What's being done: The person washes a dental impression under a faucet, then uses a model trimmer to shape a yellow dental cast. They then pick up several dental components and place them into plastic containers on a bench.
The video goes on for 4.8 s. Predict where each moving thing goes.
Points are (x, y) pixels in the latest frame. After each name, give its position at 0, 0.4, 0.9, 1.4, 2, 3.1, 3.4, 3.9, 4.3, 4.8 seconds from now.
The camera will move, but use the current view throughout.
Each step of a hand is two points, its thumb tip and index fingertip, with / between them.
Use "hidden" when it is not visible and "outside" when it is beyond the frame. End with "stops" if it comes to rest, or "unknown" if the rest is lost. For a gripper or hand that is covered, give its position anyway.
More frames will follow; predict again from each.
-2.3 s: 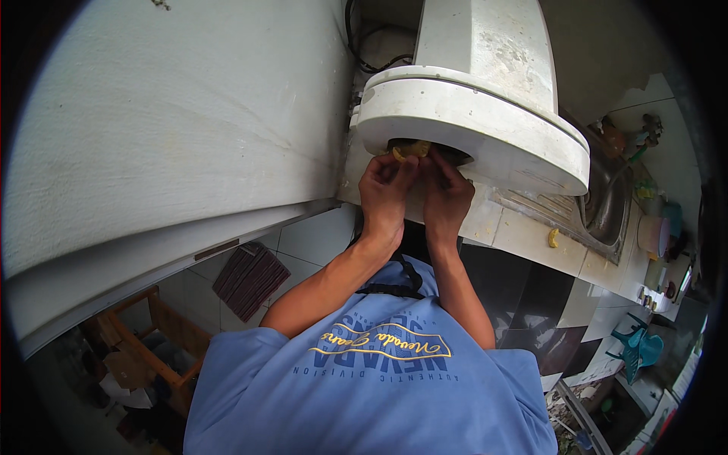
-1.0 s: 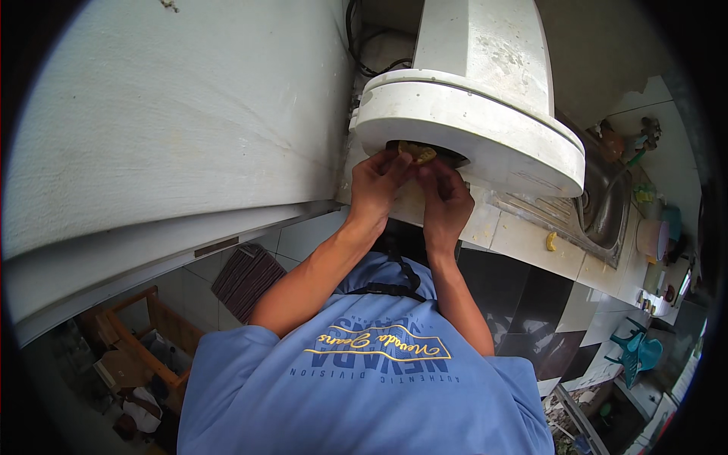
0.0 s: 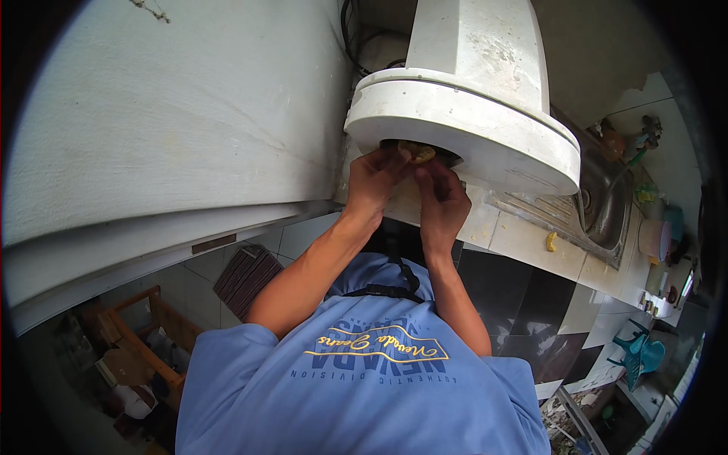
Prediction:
thick yellow dental cast: (416, 151) (416, 150) (413, 150) (410, 167) (419, 153) (422, 152) (425, 152) (423, 146) (416, 146) (418, 150)
right hand: (421, 170)/(428, 159) (424, 168)/(432, 154) (428, 171)/(431, 148) (422, 173)/(427, 152) (437, 159)/(434, 155) (431, 163)/(438, 155) (435, 162)/(440, 158) (434, 151)/(437, 153) stops

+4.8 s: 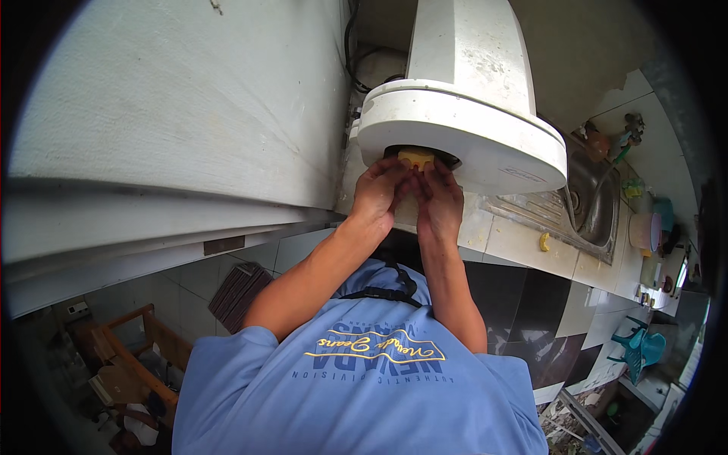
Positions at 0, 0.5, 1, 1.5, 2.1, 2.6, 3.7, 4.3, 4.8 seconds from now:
thick yellow dental cast: (416, 159) (417, 157) (422, 159) (454, 193) (582, 308) (567, 351) (636, 321) (652, 304) (620, 333)
thin curved yellow dental cast: (544, 242) (544, 242) (544, 242) (544, 242) (544, 242) (544, 242) (622, 252) (642, 266) (641, 272)
left hand: (405, 161)/(401, 155) (406, 154)/(403, 154) (411, 157)/(407, 156) (439, 185)/(435, 186) (574, 259)/(568, 257) (526, 243)/(538, 229) (610, 250)/(610, 244) (632, 266)/(633, 261) (632, 273)/(632, 269)
right hand: (430, 164)/(430, 157) (431, 164)/(431, 163) (436, 168)/(436, 163) (473, 202)/(464, 192) (594, 316)/(590, 294) (573, 360)/(569, 350) (638, 329)/(636, 320) (655, 310)/(652, 303) (620, 334)/(621, 330)

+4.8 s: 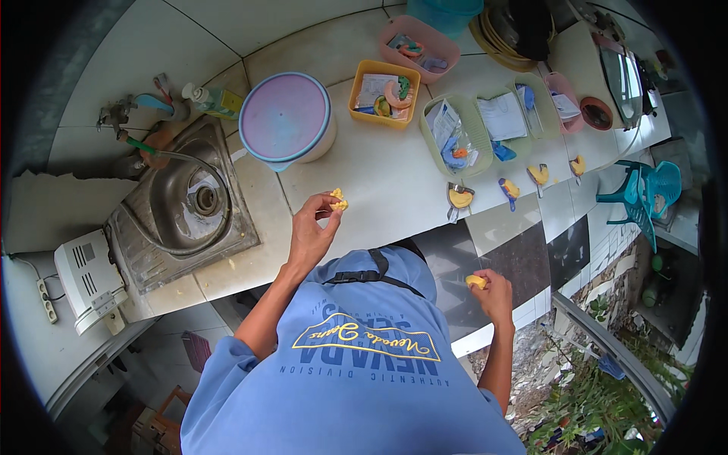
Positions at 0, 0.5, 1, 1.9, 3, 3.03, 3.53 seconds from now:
thick yellow dental cast: (475, 281) (434, 56) hidden hidden hidden hidden hidden
thin curved yellow dental cast: (338, 200) (360, 167) (379, 99) hidden hidden hidden hidden
off-white curved dental piece: (382, 106) (382, 106) hidden hidden (253, 276) (239, 289) (177, 391)
light blue dental cast: (435, 64) (435, 64) (435, 64) (431, 65) (321, 180) (302, 197) (181, 287)
left hand: (339, 208)/(337, 199) (364, 182)/(354, 163) (378, 121)/(363, 87) (389, 95)/(387, 91) (258, 280)/(262, 279) (245, 293)/(248, 290) (179, 390)/(172, 382)
right hand: (475, 283)/(478, 273) (437, 59)/(433, 44) (442, 62)/(441, 58) (447, 60)/(442, 54) (314, 180)/(321, 177) (294, 198)/(301, 195) (175, 296)/(174, 289)

